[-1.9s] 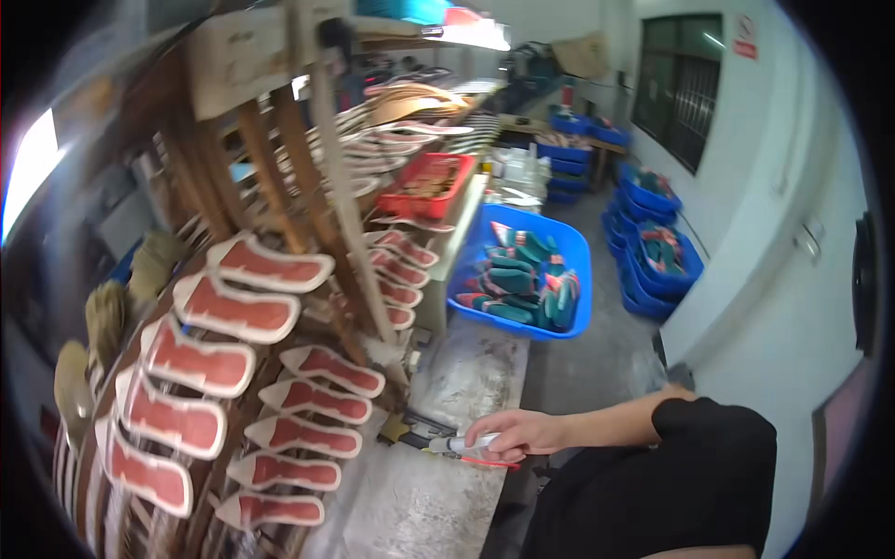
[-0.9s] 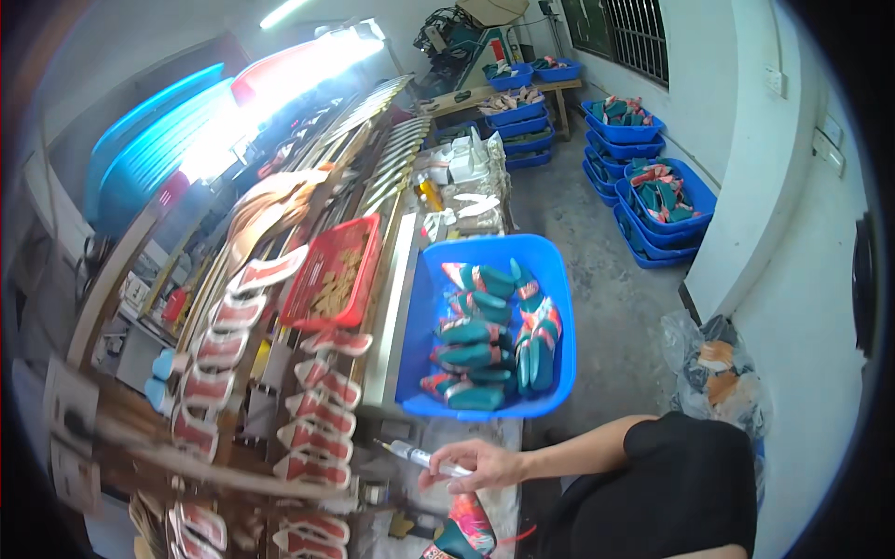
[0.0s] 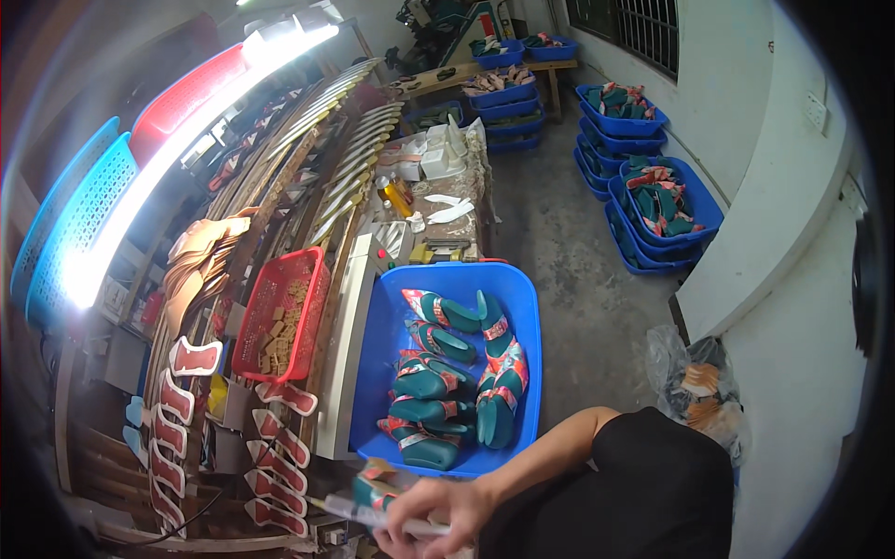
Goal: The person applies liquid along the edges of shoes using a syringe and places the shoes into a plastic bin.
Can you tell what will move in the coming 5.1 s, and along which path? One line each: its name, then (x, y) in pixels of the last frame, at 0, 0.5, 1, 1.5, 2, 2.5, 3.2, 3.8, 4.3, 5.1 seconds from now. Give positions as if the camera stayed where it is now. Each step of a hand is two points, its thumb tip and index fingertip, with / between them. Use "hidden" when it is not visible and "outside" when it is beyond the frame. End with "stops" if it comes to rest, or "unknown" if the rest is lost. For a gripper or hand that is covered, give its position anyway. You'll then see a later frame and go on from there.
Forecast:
clear plastic syringe: (385, 520) (385, 483) (422, 555) outside outside outside outside outside outside outside
floral heeled shoe on teal last: (385, 496) (376, 548) outside outside outside outside outside outside outside outside
left hand: (371, 527)/(382, 503) outside/(332, 545) outside outside outside outside outside outside outside outside
right hand: (430, 554)/(398, 539) (493, 485)/(430, 494) (481, 545)/outside (460, 542)/outside outside outside outside outside outside outside

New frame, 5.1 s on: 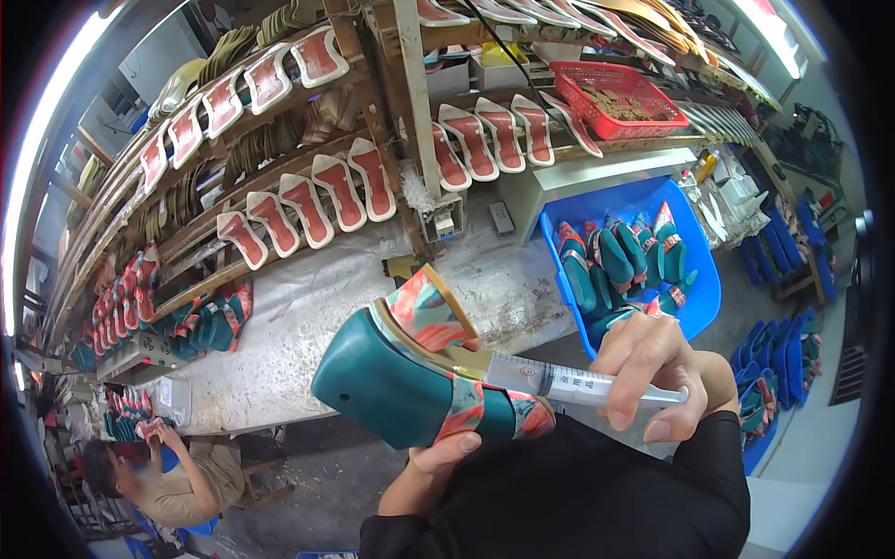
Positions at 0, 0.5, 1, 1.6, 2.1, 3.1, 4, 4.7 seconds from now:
clear plastic syringe: (566, 383) (565, 378) (563, 377) (567, 381) (580, 390) (585, 402) (586, 405) (592, 408)
floral heeled shoe on teal last: (424, 377) (427, 366) (426, 356) (420, 351) (414, 351) (389, 347) (390, 348) (380, 341)
left hand: (472, 442)/(440, 336) (458, 434)/(438, 326) (444, 419)/(439, 316) (424, 416)/(431, 311) (423, 416)/(421, 310) (404, 415)/(385, 308) (369, 376)/(361, 306) (328, 346)/(329, 312)
right hand: (646, 434)/(616, 423) (638, 426)/(609, 416) (634, 424)/(606, 414) (638, 430)/(611, 418) (646, 435)/(619, 425) (649, 446)/(624, 435) (647, 449)/(622, 439) (652, 448)/(629, 440)

